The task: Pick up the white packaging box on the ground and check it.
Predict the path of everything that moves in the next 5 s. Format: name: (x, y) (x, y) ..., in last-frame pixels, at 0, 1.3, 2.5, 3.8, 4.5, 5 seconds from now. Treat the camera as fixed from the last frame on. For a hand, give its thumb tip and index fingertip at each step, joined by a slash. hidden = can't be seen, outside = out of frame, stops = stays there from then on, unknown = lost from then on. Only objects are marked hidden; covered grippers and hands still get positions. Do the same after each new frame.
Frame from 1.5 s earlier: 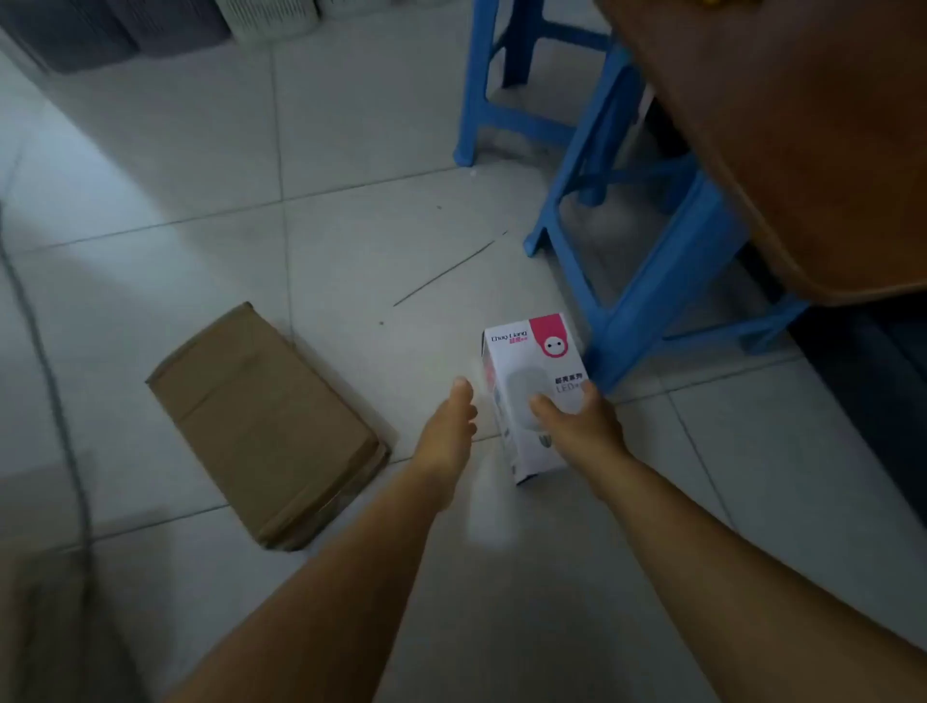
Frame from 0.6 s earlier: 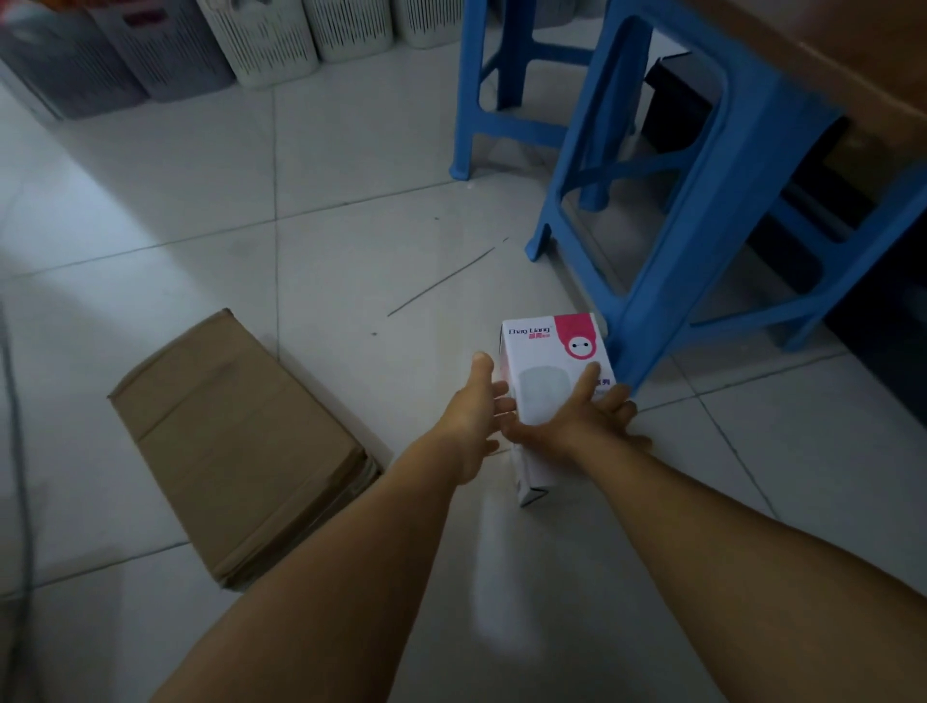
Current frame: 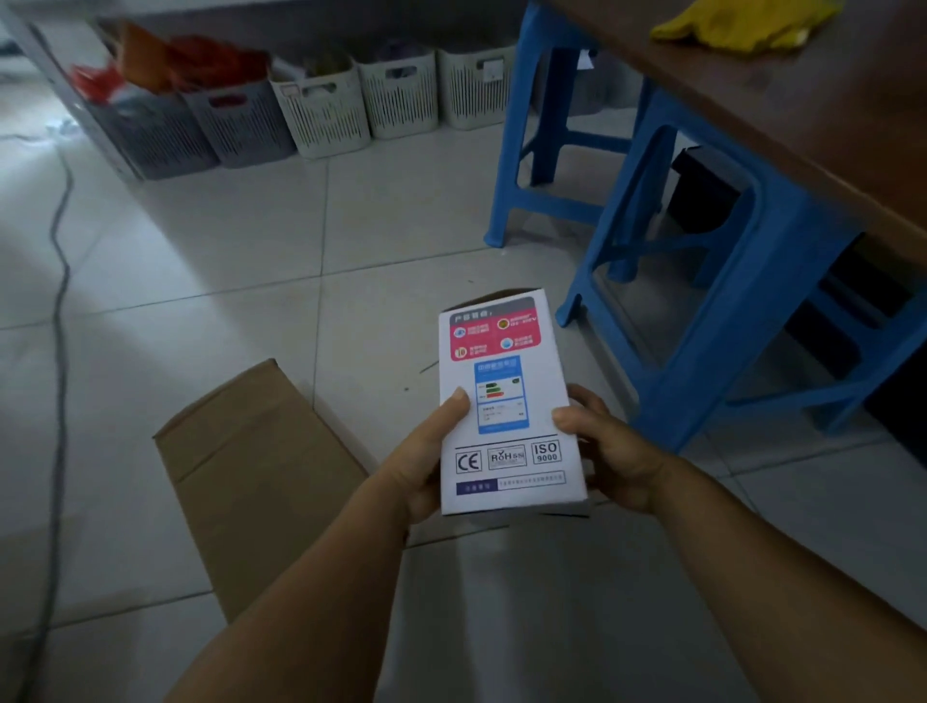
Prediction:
white and pink packaging box: (507, 403) (508, 398) (491, 360) (479, 349) (477, 352) (490, 358)
left hand: (476, 396)/(495, 413) (478, 389)/(464, 372) (457, 366)/(445, 345) (441, 348)/(434, 333) (449, 346)/(443, 335) (457, 348)/(463, 349)
right hand: (543, 425)/(544, 391) (536, 397)/(562, 372) (464, 428)/(475, 326) (468, 420)/(485, 353) (485, 398)/(515, 327) (538, 333)/(545, 310)

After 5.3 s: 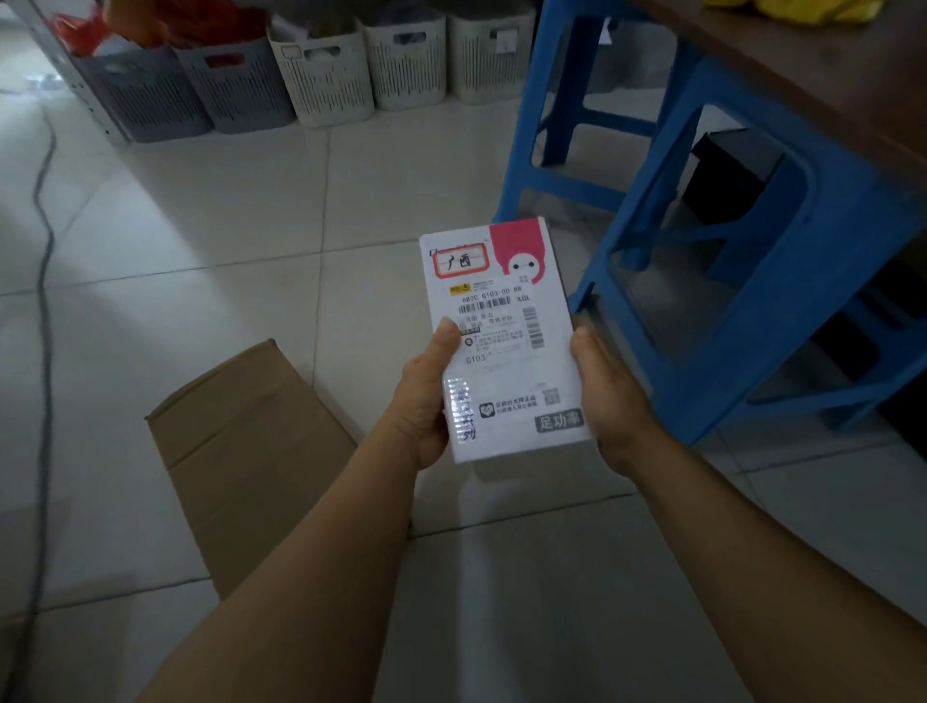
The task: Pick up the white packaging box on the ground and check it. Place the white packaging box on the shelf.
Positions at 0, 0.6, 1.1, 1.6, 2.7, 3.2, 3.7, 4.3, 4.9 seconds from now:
white and pink packaging box: (505, 339) (511, 164) hidden hidden hidden hidden hidden hidden hidden
left hand: (458, 330)/(486, 338) (457, 73)/(438, 236) unknown
right hand: (570, 330)/(531, 334) (648, 159)/(596, 159) unknown

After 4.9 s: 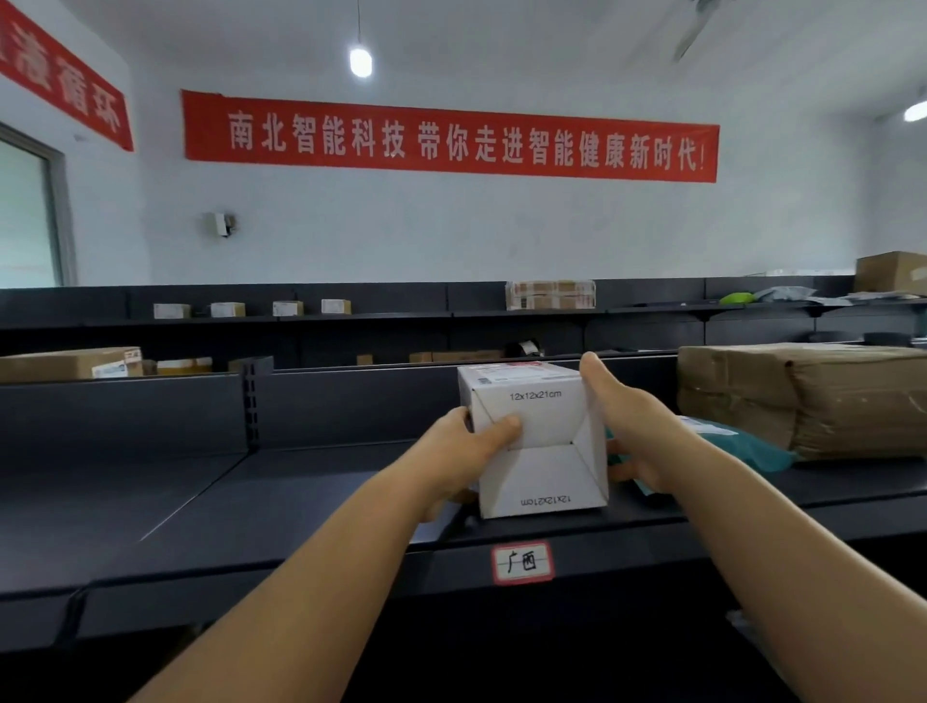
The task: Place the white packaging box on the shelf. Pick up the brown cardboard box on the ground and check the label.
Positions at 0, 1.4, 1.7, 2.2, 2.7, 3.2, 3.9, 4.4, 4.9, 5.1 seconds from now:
white and pink packaging box: (533, 438) (391, 556) hidden hidden hidden hidden hidden hidden hidden hidden
left hand: (517, 417)/(503, 422) outside unknown
right hand: (580, 356)/(563, 411) outside unknown

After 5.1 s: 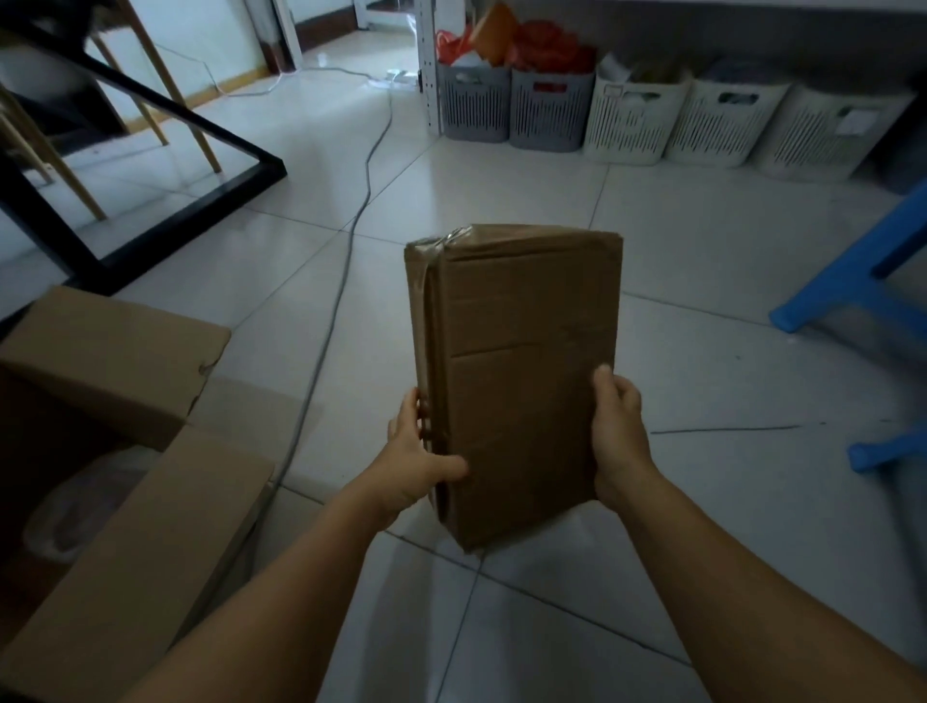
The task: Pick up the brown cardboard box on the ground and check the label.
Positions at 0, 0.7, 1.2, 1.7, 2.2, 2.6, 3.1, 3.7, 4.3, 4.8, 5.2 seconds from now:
brown taped cardboard box: (517, 380) (475, 331) (546, 333) (548, 400) (526, 368) (500, 308) (507, 290) (488, 283) (486, 284) (485, 286) (472, 286)
left hand: (483, 467)/(442, 386) (501, 403)/(423, 320) (569, 445)/(543, 368) (463, 403)/(451, 398) (460, 401)/(442, 392) (444, 370)/(412, 343) (452, 362)/(413, 331) (442, 355)/(406, 332) (438, 355)/(400, 333) stops
right hand: (604, 364)/(599, 372) (478, 330)/(542, 292) (566, 324)/(630, 315) (645, 321)/(607, 332) (623, 305)/(668, 254) (496, 379)/(493, 321) (489, 376)/(491, 318) (481, 400)/(472, 351) (467, 405)/(460, 345) (486, 397)/(479, 353) (503, 389)/(497, 353)

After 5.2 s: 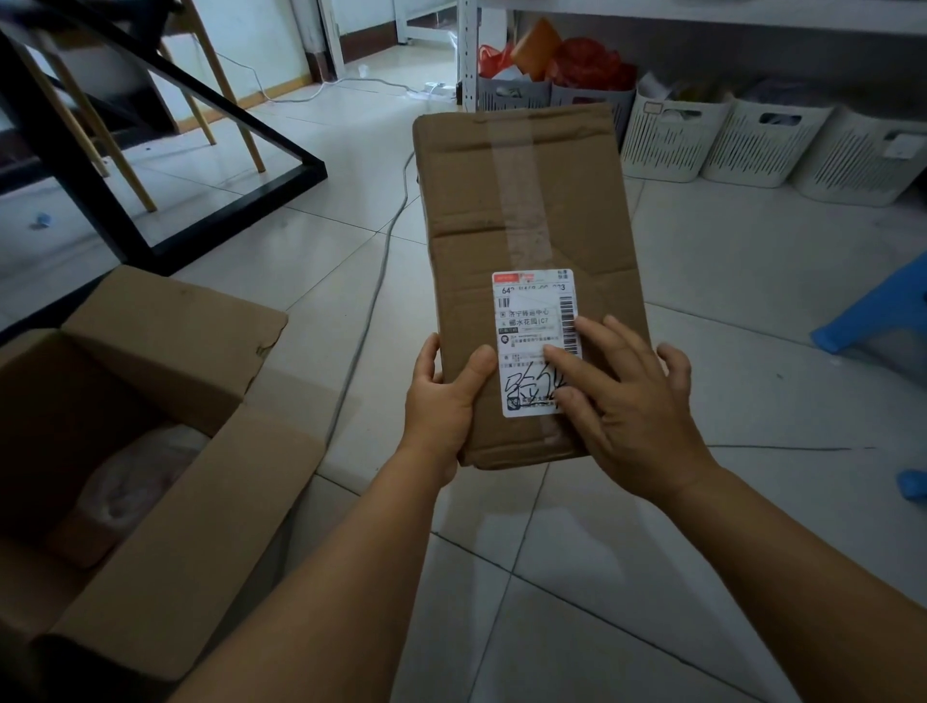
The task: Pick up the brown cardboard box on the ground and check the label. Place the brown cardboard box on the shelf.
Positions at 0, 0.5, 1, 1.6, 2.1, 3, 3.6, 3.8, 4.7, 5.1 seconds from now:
brown taped cardboard box: (530, 286) (529, 311) (557, 329) outside hidden hidden hidden hidden hidden hidden
left hand: (492, 350)/(449, 336) (490, 347)/(451, 349) (534, 358)/(464, 345) unknown
right hand: (562, 387)/(552, 353) (605, 346)/(657, 304) (665, 367)/(633, 387) unknown

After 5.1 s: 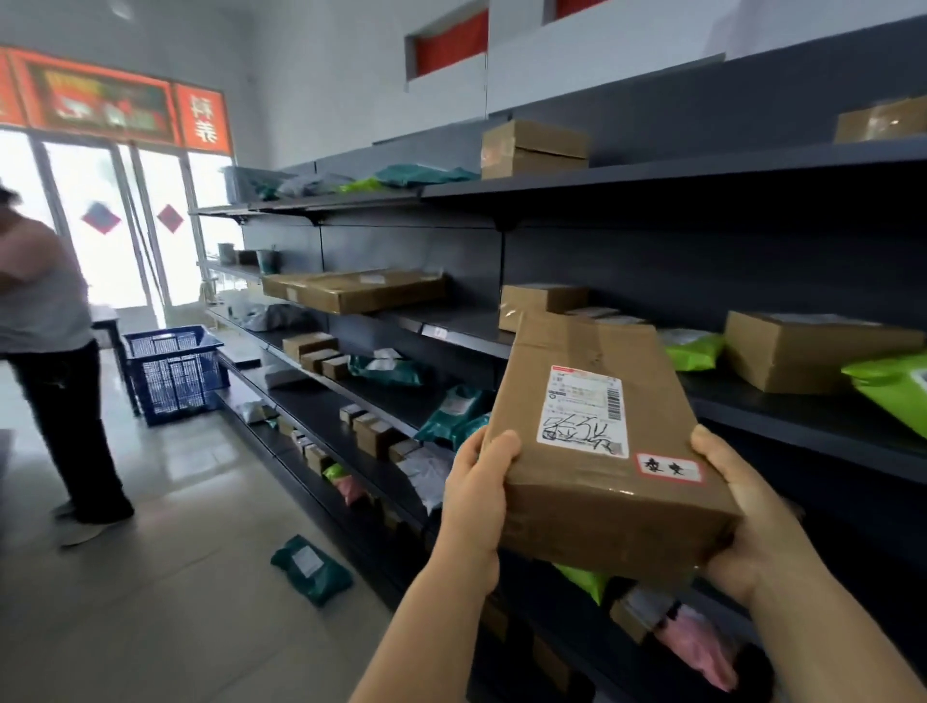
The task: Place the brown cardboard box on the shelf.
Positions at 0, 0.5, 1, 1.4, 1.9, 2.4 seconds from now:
brown taped cardboard box: (604, 442) (591, 371) (554, 328) (426, 288) (396, 261) (450, 284)
left hand: (519, 433)/(520, 426) (524, 367)/(517, 372) (496, 325)/(490, 334) (373, 272)/(383, 282) (363, 241)/(375, 258) (423, 263)/(430, 273)
right hand: (687, 428)/(651, 437) (658, 357)/(630, 362) (602, 315)/(576, 316) (464, 276)/(453, 284) (415, 235)/(418, 250) (459, 267)/(474, 272)

